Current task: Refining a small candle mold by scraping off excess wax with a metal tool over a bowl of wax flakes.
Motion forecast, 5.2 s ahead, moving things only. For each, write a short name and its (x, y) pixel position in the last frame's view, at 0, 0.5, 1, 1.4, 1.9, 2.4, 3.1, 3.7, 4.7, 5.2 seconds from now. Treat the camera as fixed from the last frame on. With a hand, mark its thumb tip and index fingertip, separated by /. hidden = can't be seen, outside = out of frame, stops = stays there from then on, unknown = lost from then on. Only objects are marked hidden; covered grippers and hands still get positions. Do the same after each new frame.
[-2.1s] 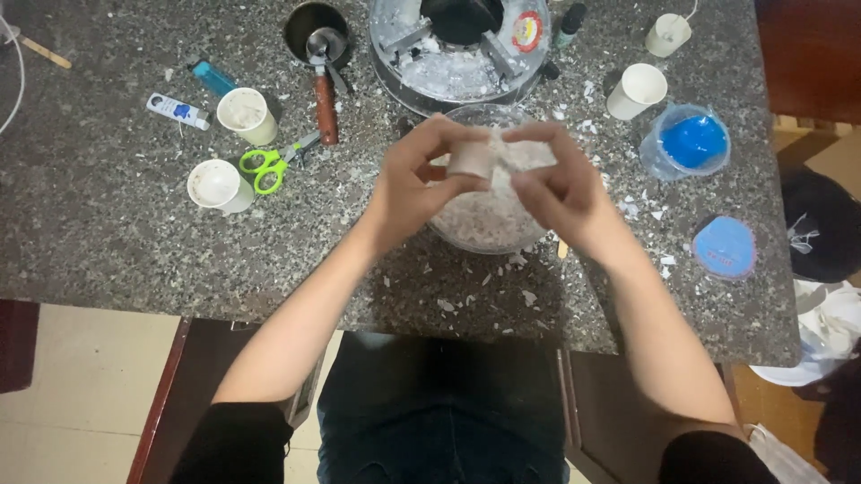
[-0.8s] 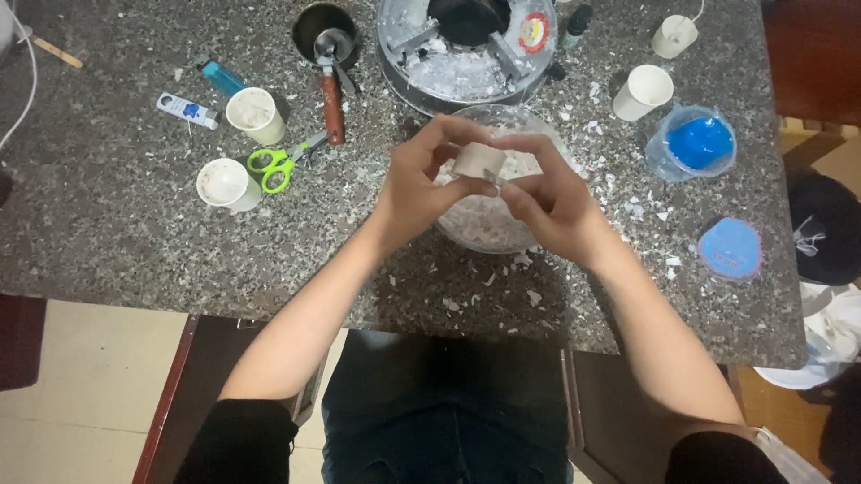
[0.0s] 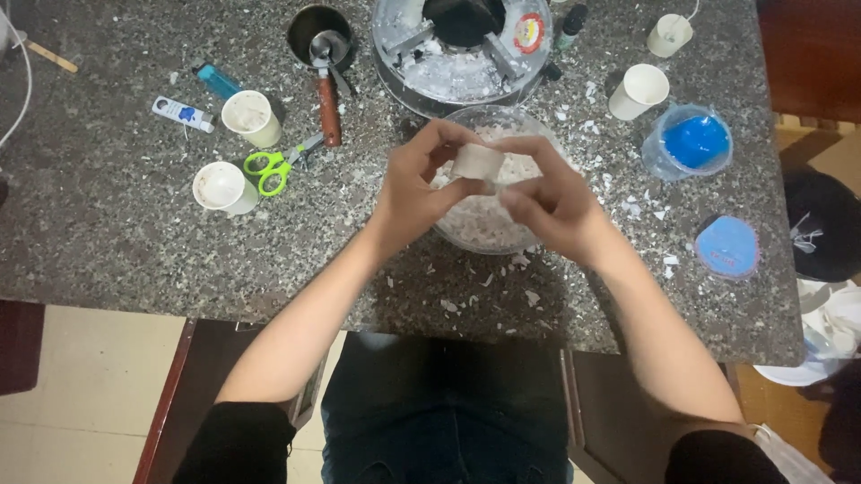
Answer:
thin metal knife: (509, 192) (506, 186) (510, 173) (523, 164) (508, 180) (504, 185) (506, 190) (507, 186) (512, 184) (503, 176)
right hand: (503, 193)/(491, 150) (507, 188)/(496, 153) (512, 178)/(500, 158) (513, 168)/(502, 139) (513, 180)/(497, 139) (508, 188)/(495, 147) (504, 194)/(494, 150) (510, 190)/(500, 151) (512, 191)/(503, 161) (506, 183)/(493, 155)

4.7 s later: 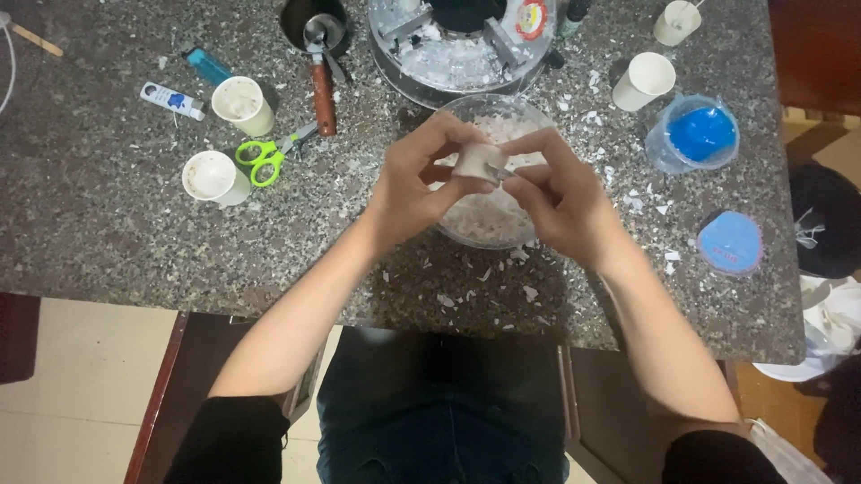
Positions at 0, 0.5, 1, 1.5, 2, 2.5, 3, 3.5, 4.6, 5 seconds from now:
small white wax candle: (479, 163) (472, 158) (461, 139) (461, 149) (469, 145) (468, 147) (475, 166) (477, 167) (475, 154) (477, 162)
thin metal knife: (511, 176) (502, 168) (523, 147) (514, 156) (507, 169) (510, 165) (519, 180) (518, 180) (519, 168) (519, 176)
left hand: (497, 183)/(488, 144) (493, 173)/(480, 144) (485, 154)/(464, 118) (491, 171)/(475, 131) (465, 158)/(467, 125) (465, 157)/(471, 128) (480, 171)/(487, 153) (488, 177)/(492, 149) (482, 177)/(477, 134) (485, 179)/(482, 143)
right hand: (512, 184)/(502, 152) (505, 176)/(493, 146) (519, 161)/(522, 131) (518, 154)/(498, 151) (505, 173)/(505, 132) (510, 172)/(503, 134) (517, 186)/(501, 155) (521, 186)/(498, 154) (520, 172)/(517, 175) (524, 179)/(521, 186)

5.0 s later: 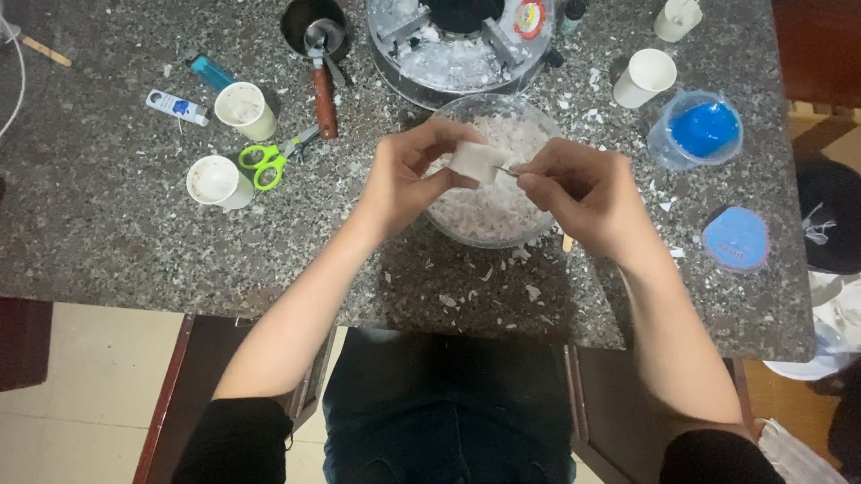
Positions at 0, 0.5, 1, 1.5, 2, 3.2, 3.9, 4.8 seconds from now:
small white wax candle: (476, 161) (474, 167) (473, 135) (468, 141) (464, 145) (470, 153) (446, 134) (476, 142)
thin metal knife: (518, 175) (512, 178) (508, 156) (499, 168) (507, 161) (504, 160) (499, 155) (514, 151)
left hand: (484, 179)/(481, 142) (482, 176)/(482, 146) (480, 156)/(470, 96) (485, 171)/(477, 100) (474, 163)/(460, 123) (484, 170)/(476, 129) (450, 146)/(456, 117) (481, 158)/(478, 108)
right hand: (523, 178)/(521, 185) (518, 180)/(512, 190) (513, 164)/(507, 170) (503, 173)/(511, 188) (517, 167)/(505, 159) (513, 162)/(501, 159) (520, 162)/(501, 156) (522, 153)/(509, 145)

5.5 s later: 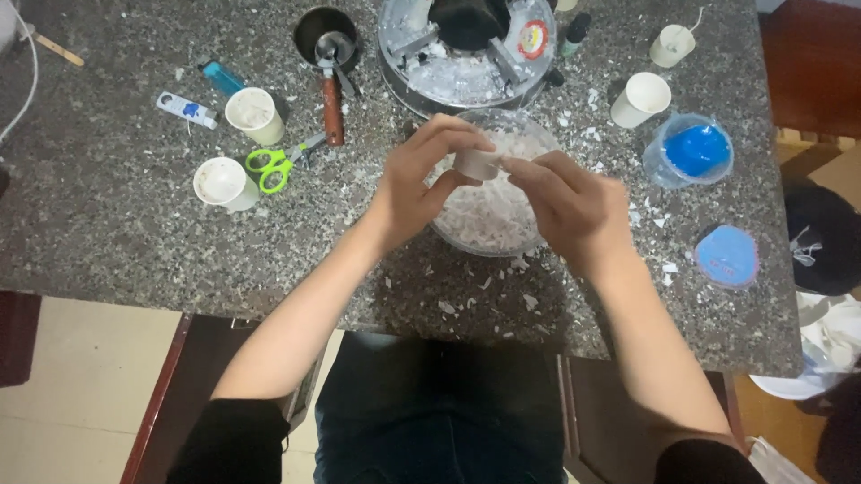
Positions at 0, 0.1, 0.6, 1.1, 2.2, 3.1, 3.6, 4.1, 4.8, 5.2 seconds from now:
thin metal knife: (506, 165) (506, 167) (510, 166) (517, 165) (527, 178) (521, 184) (517, 183) (518, 182) stops
left hand: (482, 167)/(493, 144) (482, 164)/(493, 142) (484, 172)/(486, 145) (482, 174)/(480, 142) (496, 193)/(494, 151) (500, 193)/(494, 161) (492, 188)/(494, 161) (493, 189)/(492, 158) (494, 186)/(488, 151) (490, 185)/(481, 149)
right hand: (525, 170)/(506, 173) (530, 165)/(506, 168) (523, 166)/(507, 165) (530, 164)/(517, 161) (522, 179)/(525, 172) (522, 181)/(513, 182) (524, 179)/(519, 190) (525, 179)/(523, 195) stops

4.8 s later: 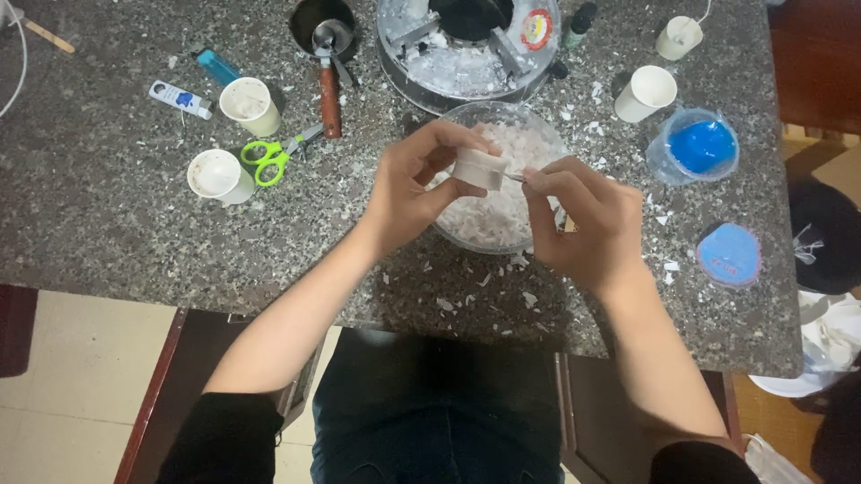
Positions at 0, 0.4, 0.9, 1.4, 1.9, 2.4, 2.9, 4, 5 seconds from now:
small white wax candle: (479, 169) (475, 164) (445, 124) (500, 177) (497, 187) (503, 187) (464, 129) (469, 139) (479, 146)
thin metal knife: (522, 179) (524, 176) (546, 162) (535, 190) (531, 182) (527, 174) (523, 165) (513, 164) (511, 169)
left hand: (493, 184)/(488, 148) (490, 182)/(481, 146) (453, 138)/(447, 109) (491, 173)/(498, 152) (486, 203)/(505, 166) (488, 199)/(508, 173) (462, 142)/(449, 76) (486, 163)/(478, 116) (482, 158)/(491, 109)
right hand: (528, 175)/(527, 195) (531, 174)/(528, 188) (542, 161)/(545, 164) (497, 198)/(514, 152) (479, 207)/(512, 165) (499, 212)/(522, 167) (525, 169)/(524, 167) (516, 168)/(518, 164) (513, 163)/(515, 172)

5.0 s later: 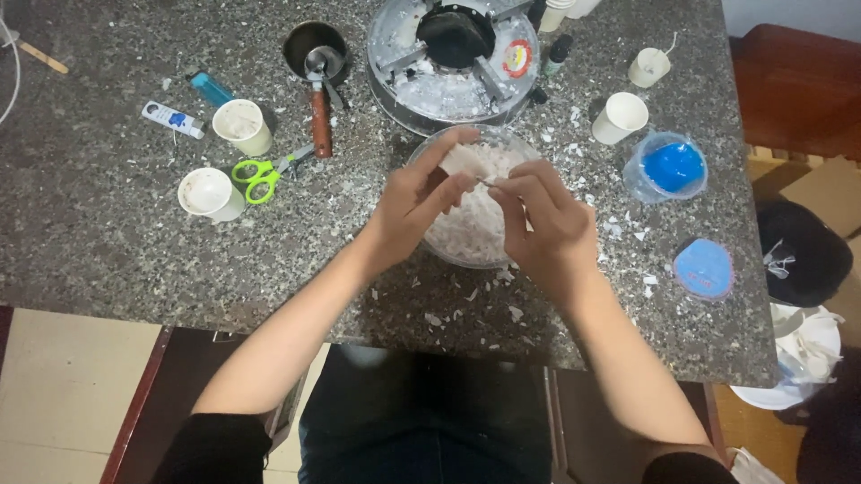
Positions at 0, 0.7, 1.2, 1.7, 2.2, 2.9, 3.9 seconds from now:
small white wax candle: (464, 165) (456, 159) (455, 160) (454, 168) (459, 175) (432, 137) (423, 147)
left hand: (467, 176)/(475, 131) (438, 164)/(462, 150) (447, 168)/(460, 150) (452, 178)/(461, 161) (460, 181)/(464, 170) (416, 122)/(434, 136) (441, 168)/(431, 138)
right hand: (497, 181)/(498, 190) (506, 182)/(498, 181) (510, 178)/(503, 181) (508, 188)/(499, 190) (508, 189)/(493, 194) (509, 214)/(492, 182) (535, 217)/(529, 231)

